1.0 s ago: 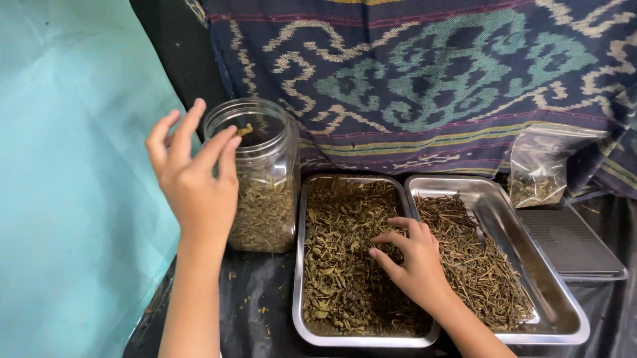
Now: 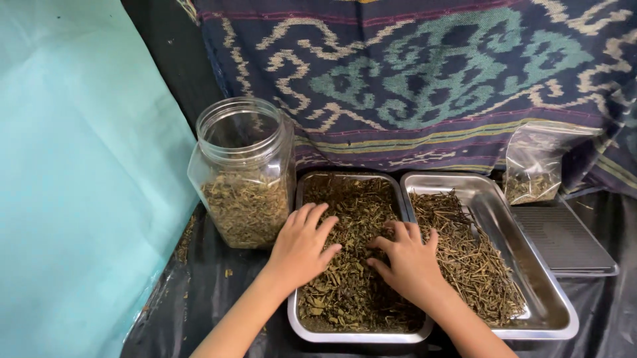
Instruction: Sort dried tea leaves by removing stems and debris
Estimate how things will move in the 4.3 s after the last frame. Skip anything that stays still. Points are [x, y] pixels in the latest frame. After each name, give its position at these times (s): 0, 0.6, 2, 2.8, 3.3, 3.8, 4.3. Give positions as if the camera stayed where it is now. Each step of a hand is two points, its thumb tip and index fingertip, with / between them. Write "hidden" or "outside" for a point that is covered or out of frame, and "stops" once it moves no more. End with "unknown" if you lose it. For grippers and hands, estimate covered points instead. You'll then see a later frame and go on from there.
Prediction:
left hand: [341, 246]/[335, 216] [340, 239]/[348, 222] [363, 257]/[366, 247] [357, 253]/[352, 251] [354, 248]/[350, 244] [354, 250]/[351, 245] [355, 253]/[351, 250]
right hand: [368, 261]/[371, 245] [361, 261]/[352, 243] [362, 246]/[355, 238] [369, 238]/[367, 233] [425, 220]/[426, 213] [388, 245]/[380, 225] [365, 251]/[366, 246]

